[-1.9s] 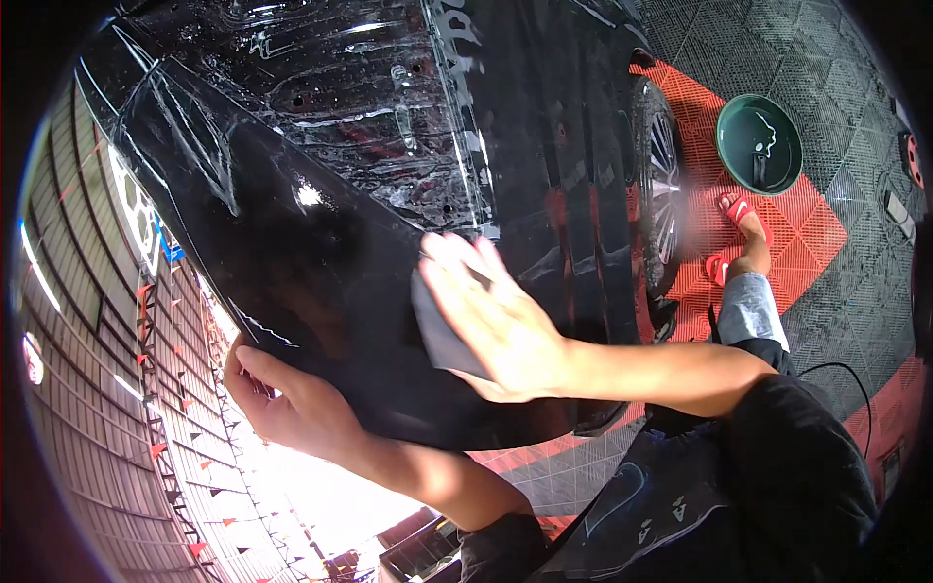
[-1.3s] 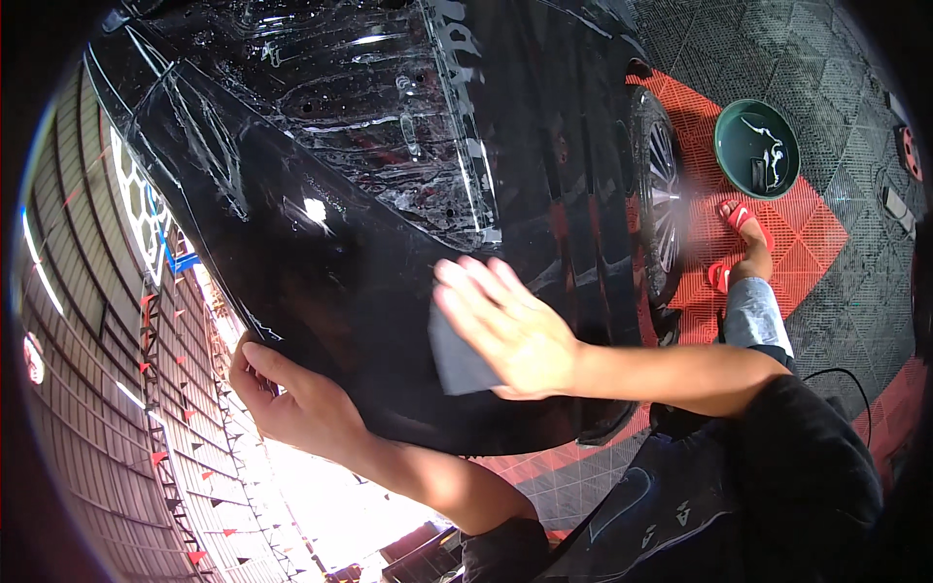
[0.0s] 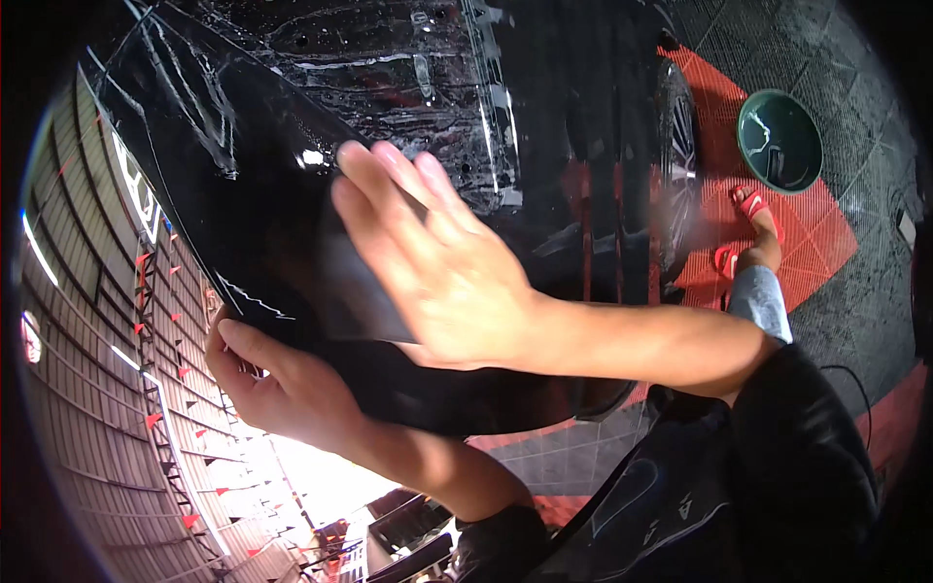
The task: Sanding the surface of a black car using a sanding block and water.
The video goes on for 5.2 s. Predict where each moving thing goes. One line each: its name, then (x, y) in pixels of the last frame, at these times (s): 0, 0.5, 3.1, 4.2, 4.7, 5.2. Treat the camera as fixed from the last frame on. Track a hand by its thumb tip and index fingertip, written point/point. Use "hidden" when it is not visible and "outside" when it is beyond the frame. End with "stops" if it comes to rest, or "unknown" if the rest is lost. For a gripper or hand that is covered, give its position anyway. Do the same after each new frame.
dark gray sandpaper sheet: (362, 284) (499, 337) (356, 13) (673, 165) (716, 207) (744, 209)
left hand: (223, 326)/(220, 317) (226, 338)/(228, 326) (524, 230)/(484, 170) (673, 244)/(661, 238) (699, 210)/(700, 202) (710, 226)/(692, 221)
right hand: (409, 326)/(372, 207) (497, 353)/(458, 267) (390, 49)/(379, 72) (874, 204)/(869, 221) (739, 231)/(714, 170) (745, 203)/(724, 209)

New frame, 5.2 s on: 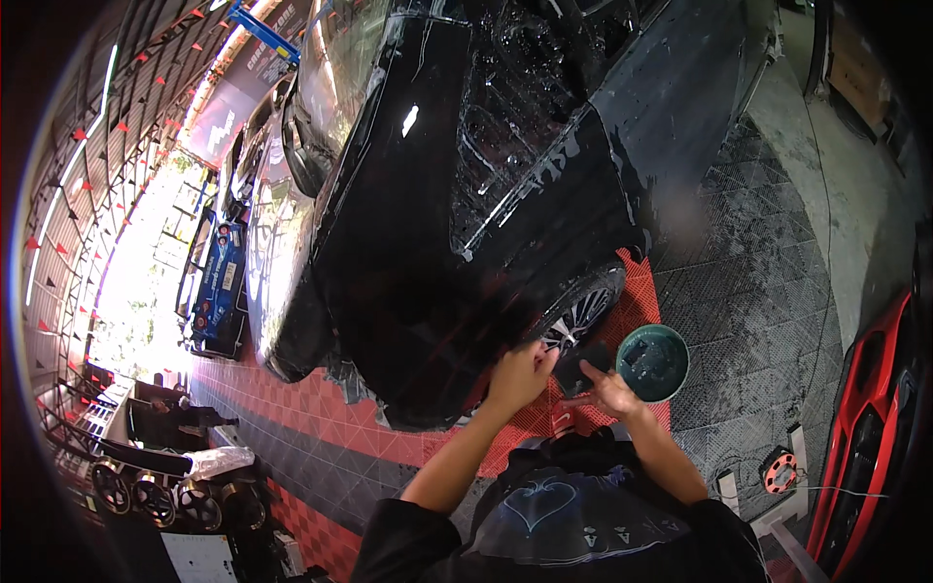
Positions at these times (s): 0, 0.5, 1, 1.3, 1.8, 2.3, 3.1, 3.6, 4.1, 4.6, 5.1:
dark gray sandpaper sheet: (583, 367) (659, 372) (657, 381) (651, 383) (550, 326) (463, 320) (448, 304) (412, 308) (413, 305) (491, 298) (492, 303)
left hand: (554, 357)/(546, 349) (427, 283)/(447, 260) (456, 57)/(472, 17) (424, 253)/(435, 213) (399, 345)/(402, 334) (303, 276)/(279, 249) (286, 278)/(263, 253) (287, 276)/(262, 253) (284, 271)/(261, 252) (277, 275)/(251, 255) (294, 284)/(277, 259)
right hand: (585, 363)/(572, 360) (652, 382)/(647, 382) (652, 381)/(652, 380) (654, 378)/(645, 381) (541, 315)/(550, 310) (457, 325)/(482, 287) (451, 309)/(457, 272) (418, 309)/(427, 268) (415, 302)/(429, 262) (486, 309)/(499, 280) (467, 282)/(466, 291)

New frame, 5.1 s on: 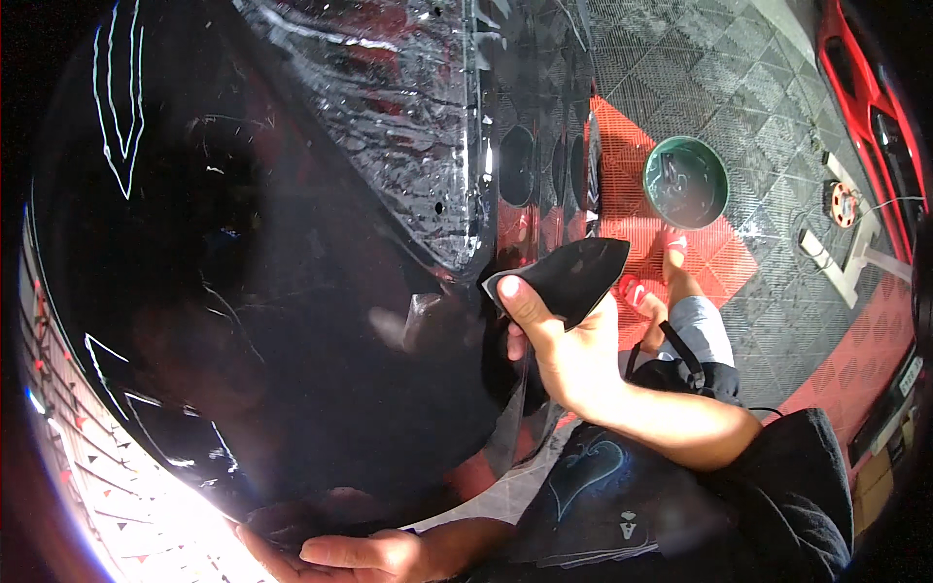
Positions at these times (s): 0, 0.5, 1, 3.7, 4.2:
dark gray sandpaper sheet: (569, 278) (560, 259) (552, 237) (548, 308) (537, 448)
left hand: (294, 553)/(240, 530) (304, 543)/(244, 546) (305, 538)/(238, 538) unknown
right hand: (503, 281)/(509, 292) (485, 272)/(502, 262) (482, 240)/(508, 233) (478, 262)/(516, 258) (473, 462)/(469, 399)

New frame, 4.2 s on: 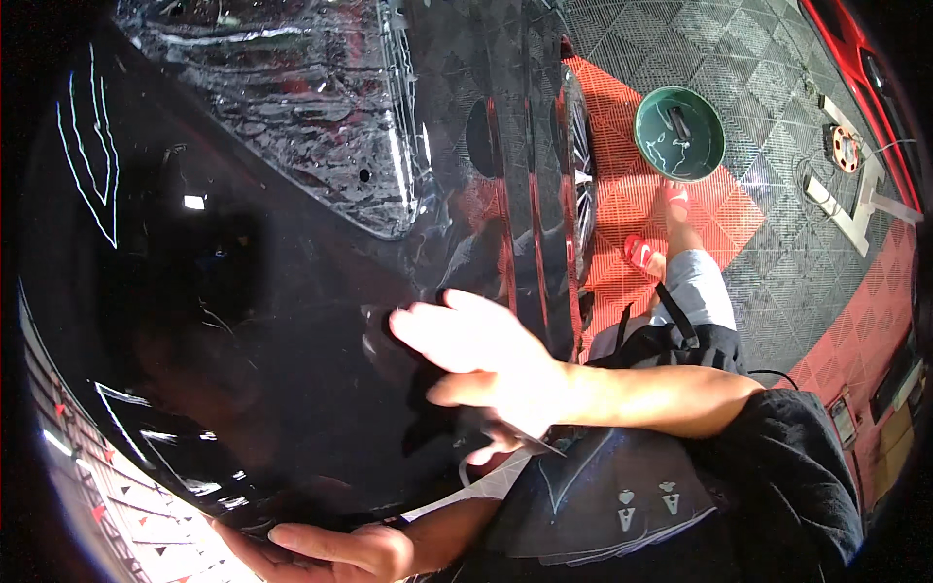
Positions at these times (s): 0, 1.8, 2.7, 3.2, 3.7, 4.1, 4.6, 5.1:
dark gray sandpaper sheet: (522, 434) (491, 295) (506, 271) (518, 277) (477, 287) (517, 234) (603, 138) (493, 248)
left hand: (275, 539)/(209, 514) (254, 530)/(209, 519) (268, 525)/(216, 516) (266, 520)/(215, 512) (267, 517)/(216, 513) (278, 519)/(223, 513) (268, 520)/(215, 512) (273, 528)/(224, 523)
right hand: (457, 452)/(444, 387) (435, 271)/(479, 272) (433, 274)/(470, 273) (436, 285)/(477, 281) (430, 267)/(469, 269) (452, 243)/(485, 252) (551, 127)/(557, 146) (448, 253)/(482, 245)

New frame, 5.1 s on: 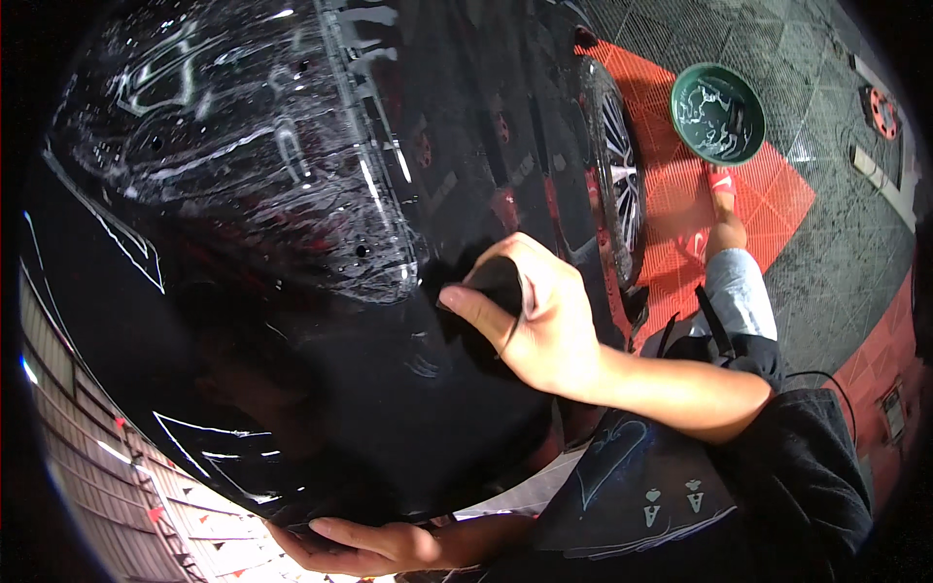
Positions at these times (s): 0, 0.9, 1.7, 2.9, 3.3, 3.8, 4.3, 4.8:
dark gray sandpaper sheet: (496, 287) (542, 294) (515, 64) outside outside outside outside outside
left hand: (306, 527)/(268, 521) (338, 553)/(292, 540) (343, 550)/(290, 536) (344, 549)/(296, 537) (344, 554)/(292, 542) (345, 555)/(296, 547) (348, 550)/(297, 544) (357, 550)/(305, 545)
right hand: (451, 296)/(485, 285) (468, 279)/(491, 280) (448, 115)/(470, 99) (409, 36)/(433, 13) (391, 2)/outside (378, 12)/(406, 1) outside outside

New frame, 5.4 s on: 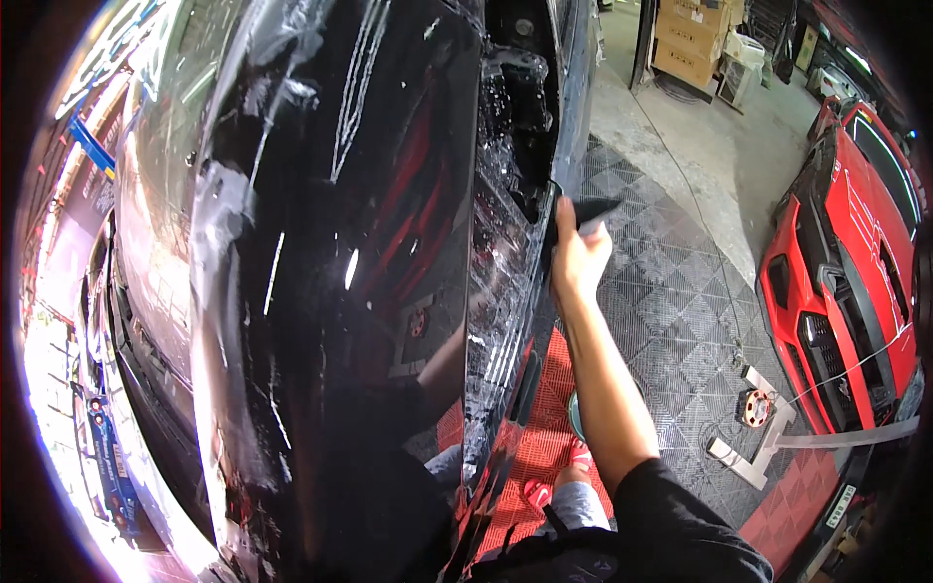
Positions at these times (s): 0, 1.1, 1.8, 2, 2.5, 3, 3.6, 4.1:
dark gray sandpaper sheet: (590, 210) (522, 381) (556, 247) (557, 236) (505, 494) (498, 508) (505, 490) (490, 489)
right hand: (554, 196)/(553, 197) (496, 343)/(509, 351) (531, 225)/(532, 226) (529, 229)/(531, 234) (467, 445)/(486, 452) (459, 465)/(477, 471) (459, 470)/(471, 476) (459, 478)/(472, 485)

